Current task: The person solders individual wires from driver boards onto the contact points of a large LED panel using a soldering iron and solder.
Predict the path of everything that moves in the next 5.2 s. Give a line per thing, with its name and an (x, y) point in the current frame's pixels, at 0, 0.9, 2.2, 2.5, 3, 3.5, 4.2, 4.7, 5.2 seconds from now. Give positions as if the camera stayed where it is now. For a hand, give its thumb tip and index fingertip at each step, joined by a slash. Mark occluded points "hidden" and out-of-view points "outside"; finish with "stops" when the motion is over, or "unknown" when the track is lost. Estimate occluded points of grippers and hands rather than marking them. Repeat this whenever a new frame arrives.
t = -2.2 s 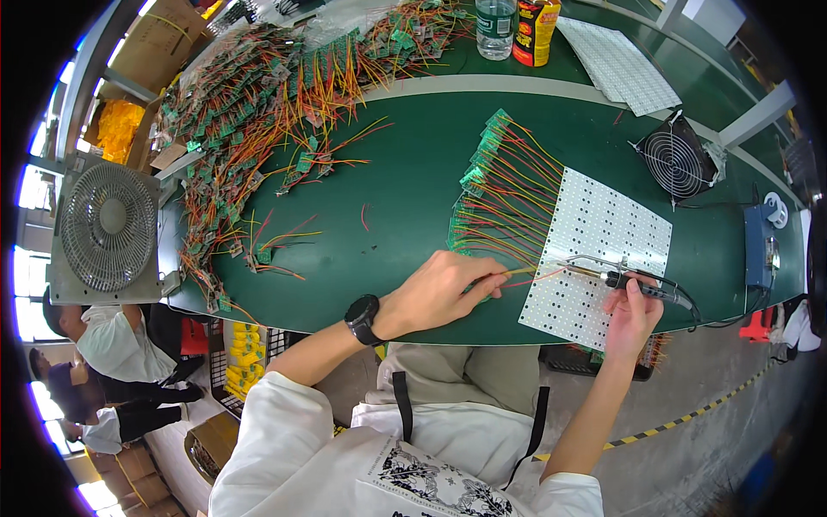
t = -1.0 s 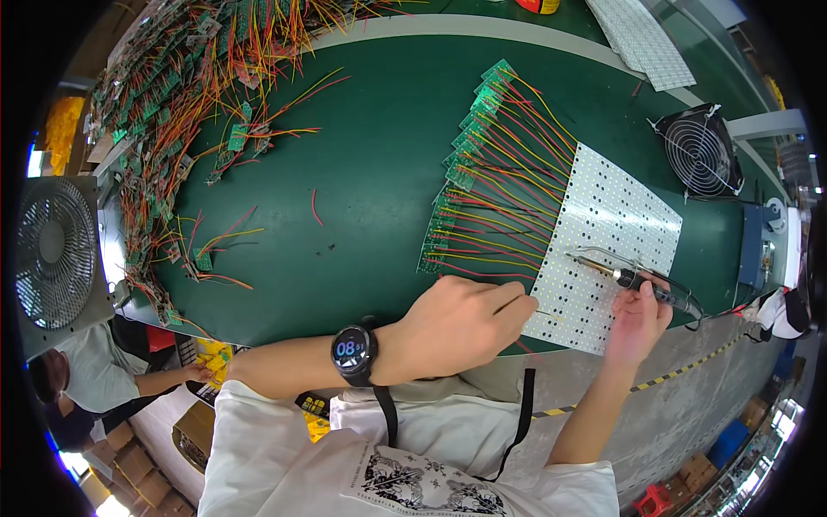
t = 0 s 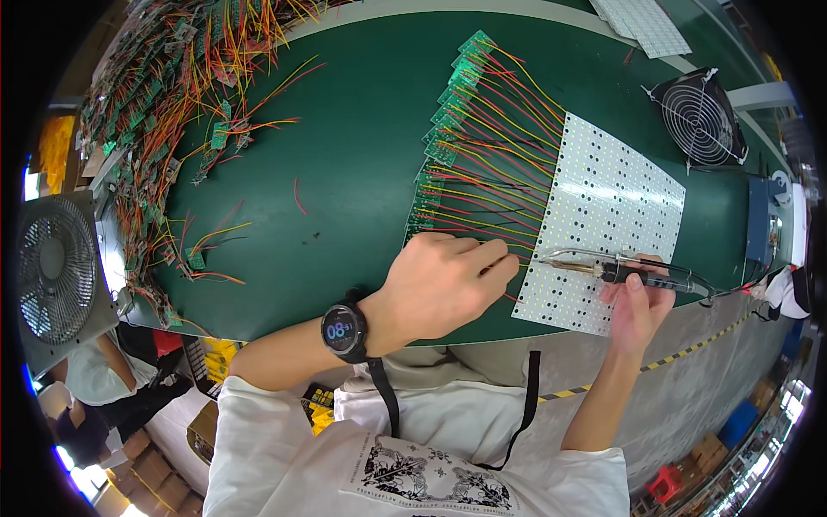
left hand: (490, 277)/(502, 263) (493, 274)/(498, 264) (507, 290)/(513, 273) (506, 316)/(527, 299) (485, 277)/(501, 266) (487, 274)/(498, 265) (483, 279)/(498, 268) (482, 279)/(499, 264) (396, 292)/(392, 218)
right hand: (631, 277)/(634, 257) (625, 279)/(627, 261) (634, 276)/(638, 255) (631, 274)/(636, 254) (624, 282)/(630, 261) (618, 284)/(628, 261) (618, 281)/(629, 261) (629, 282)/(635, 259) (634, 259)/(630, 246)

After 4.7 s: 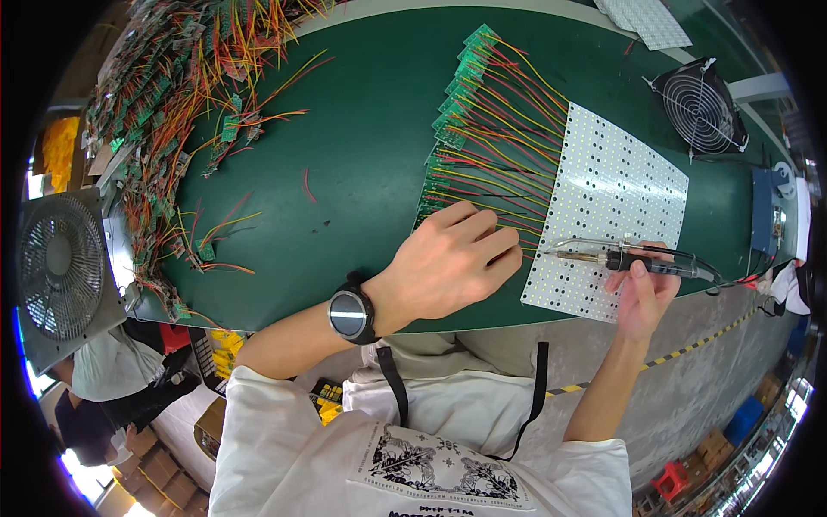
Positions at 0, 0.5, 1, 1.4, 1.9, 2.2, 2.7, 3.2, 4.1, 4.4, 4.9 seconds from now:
soldering iron: (619, 260) (618, 243) (614, 242) (614, 240) (615, 241) (614, 239) (615, 240) (618, 242) (616, 244) (630, 243) (648, 246)
green driver board with red and yellow wires: (193, 258) (193, 258) (192, 273) (169, 247) (181, 198) (199, 197) (198, 231) (324, 261) (389, 318) (453, 337) hidden
left hand: (490, 266)/(506, 251) (406, 278)/(403, 203) (203, 258)/(188, 247) (178, 243)/(162, 231) (187, 193)/(172, 180) (204, 192)/(183, 178) (202, 221)/(192, 208) (344, 274)/(322, 265) (375, 304)/(375, 295) (472, 315)/(470, 307) (523, 309)/(538, 297)
right hand: (634, 269)/(640, 247) (639, 247)/(635, 235) (636, 243)/(631, 233) (632, 241)/(631, 231) (633, 243)/(629, 233) (632, 243)/(630, 232) (633, 243)/(630, 234) (636, 246)/(632, 236) (637, 247)/(633, 234) (648, 248)/(646, 233) (670, 254)/(666, 238)

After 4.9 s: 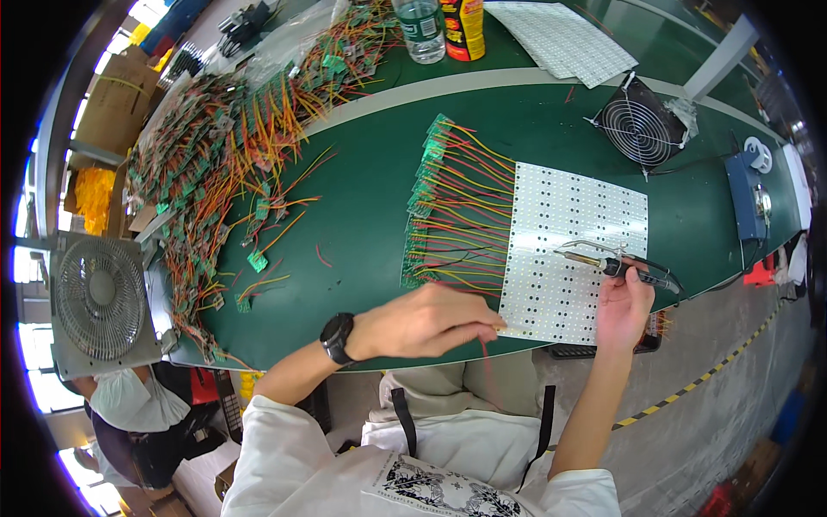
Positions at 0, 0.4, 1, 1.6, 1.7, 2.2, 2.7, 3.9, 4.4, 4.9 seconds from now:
soldering iron: (614, 266) (603, 267) (599, 271) (583, 299) (582, 301) (579, 301) (579, 301) (588, 296) (587, 296) (579, 304)
left hand: (488, 334)/(501, 323) (485, 330)/(491, 324) (484, 317)/(486, 307) (475, 310)/(476, 308) (475, 309)/(476, 306) (474, 310)/(475, 307) (474, 310)/(475, 307) (484, 326)/(472, 314) (474, 321)/(487, 310) (473, 315)/(479, 306)
right hand: (636, 268)/(630, 254) (621, 271)/(616, 257) (612, 275)/(615, 261) (597, 300)/(602, 283) (595, 300)/(600, 283) (591, 303)/(598, 285) (592, 302)/(597, 287) (603, 299)/(606, 281) (603, 297)/(608, 279) (594, 305)/(598, 282)

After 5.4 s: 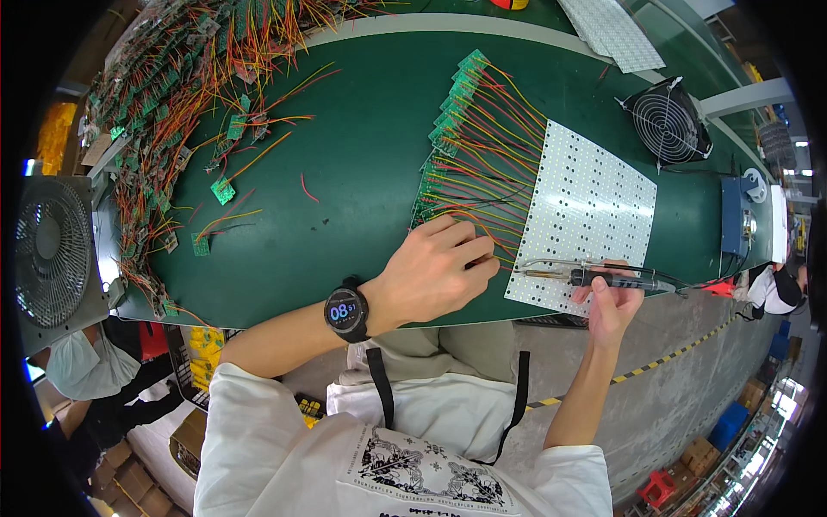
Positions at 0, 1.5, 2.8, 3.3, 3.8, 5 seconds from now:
soldering iron: (581, 277) (592, 265) (589, 264) (589, 263) (588, 263) (596, 262)
green driver board with red and yellow wires: (200, 243) (200, 243) (236, 276) (236, 278) (232, 287) (416, 415)
left hand: (479, 275)/(488, 265) (275, 226)/(276, 215) (223, 266)/(229, 259) (238, 271)/(232, 263) (234, 276)/(237, 263) (425, 400)/(435, 401)
right hand: (594, 279)/(599, 267) (607, 270)/(608, 255) (606, 267)/(605, 253) (608, 267)/(605, 254) (608, 267)/(604, 254) (614, 267)/(615, 251)

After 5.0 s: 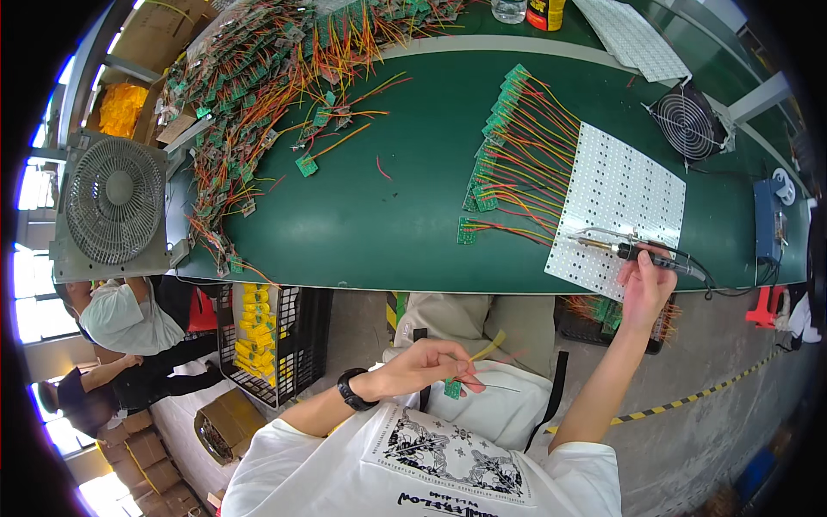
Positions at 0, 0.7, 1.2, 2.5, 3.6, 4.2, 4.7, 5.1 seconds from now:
soldering iron: (628, 251) (626, 250) (622, 253) (634, 256) (637, 258) (618, 267) stops
left hand: (463, 370)/(473, 374) (483, 397)/(476, 397) (527, 314)/(526, 300) (535, 264)/(534, 266) (520, 257)/(524, 250) stops
right hand: (645, 255)/(645, 241) (641, 254)/(641, 241) (636, 255)/(637, 244) (651, 260)/(651, 248) (647, 266)/(653, 255) (630, 268)/(636, 254) stops

